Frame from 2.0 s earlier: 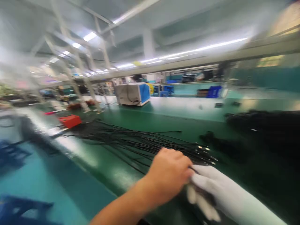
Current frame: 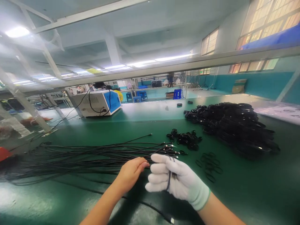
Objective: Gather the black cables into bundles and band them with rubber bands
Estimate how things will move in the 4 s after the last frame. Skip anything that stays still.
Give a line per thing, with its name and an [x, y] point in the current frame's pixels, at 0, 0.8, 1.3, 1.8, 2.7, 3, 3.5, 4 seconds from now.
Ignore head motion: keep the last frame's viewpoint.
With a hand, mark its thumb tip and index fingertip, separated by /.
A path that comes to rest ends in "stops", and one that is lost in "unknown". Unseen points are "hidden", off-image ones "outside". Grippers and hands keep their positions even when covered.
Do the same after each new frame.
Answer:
black cable: [169, 179] [159, 194] [169, 182] [166, 176] [162, 179] [153, 211] [161, 179] [154, 197]
left hand: [146, 162]/[149, 170] [146, 172]/[149, 175] [143, 179]/[145, 184] [153, 198]/[151, 205] [153, 199]/[153, 206] [150, 198]/[147, 197] [140, 190]/[145, 192] [153, 196]/[146, 193]
right hand: [169, 163]/[155, 160] [157, 189]/[140, 191] [168, 169]/[152, 161] [159, 166]/[152, 159] [157, 168]/[151, 163] [150, 211]/[146, 214] [159, 164]/[151, 158] [149, 187]/[143, 186]

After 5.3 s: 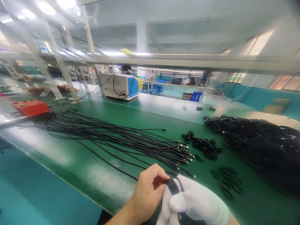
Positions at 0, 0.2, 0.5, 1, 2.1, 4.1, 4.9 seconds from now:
black cable: [174, 189] [177, 190] [180, 195] [172, 193] [172, 182] [190, 180] [179, 179]
left hand: [169, 184]/[168, 183] [169, 184]/[176, 180] [172, 184]/[185, 185] [168, 179]/[181, 184] [165, 174]/[171, 170] [172, 191]/[170, 189] [182, 196]/[180, 173]
right hand: [174, 204]/[173, 223] [177, 209]/[174, 224] [177, 216]/outside [188, 193]/[173, 161] [166, 184]/[159, 184] [188, 202]/[181, 187] [169, 184]/[171, 157]

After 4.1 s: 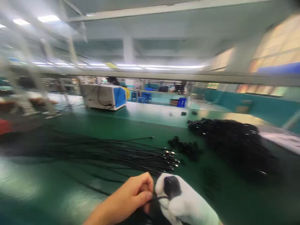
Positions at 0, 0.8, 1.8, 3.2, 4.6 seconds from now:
black cable: [171, 189] [165, 190] [172, 182] [159, 182] [154, 176]
left hand: [154, 204]/[152, 204] [167, 209]/[165, 183] [158, 168]/[156, 165] [150, 174]/[160, 172] [155, 171]/[158, 166]
right hand: [167, 214]/[164, 199] [155, 198]/[157, 167] [171, 196]/[158, 170] [158, 191]/[152, 172] [156, 185]/[149, 178]

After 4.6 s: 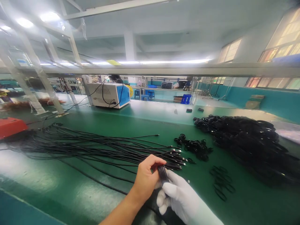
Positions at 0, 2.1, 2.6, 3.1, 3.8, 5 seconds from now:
black cable: hidden [137, 149] [136, 145] [144, 142] [173, 180] [183, 189]
left hand: [163, 170]/[166, 165] [138, 148]/[137, 144] [139, 145]/[139, 142] [140, 135]/[145, 140] [169, 165]/[165, 174] [177, 190]/[174, 194]
right hand: [166, 185]/[157, 177] [182, 166]/[183, 155] unknown

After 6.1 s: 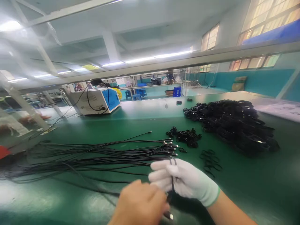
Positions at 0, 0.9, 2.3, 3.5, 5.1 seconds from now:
black cable: [172, 179] [173, 171] [160, 206] [158, 200] [161, 197]
left hand: [166, 195]/[157, 205] [154, 190]/[156, 197] [153, 193]/[153, 194] [154, 190]/[151, 186] [154, 196]/[159, 192]
right hand: [169, 168]/[159, 170] [170, 158]/[160, 153] [157, 207]/[150, 208] [155, 194]/[146, 194] [158, 217]/outside

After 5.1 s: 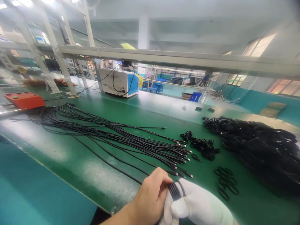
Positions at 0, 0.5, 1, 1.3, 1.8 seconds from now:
black cable: [175, 192] [176, 201] [176, 203] [174, 189] [173, 176]
left hand: [166, 188]/[171, 186] [170, 191]/[185, 190] [174, 188]/[188, 193] [168, 174]/[183, 180] [165, 166]/[176, 168]

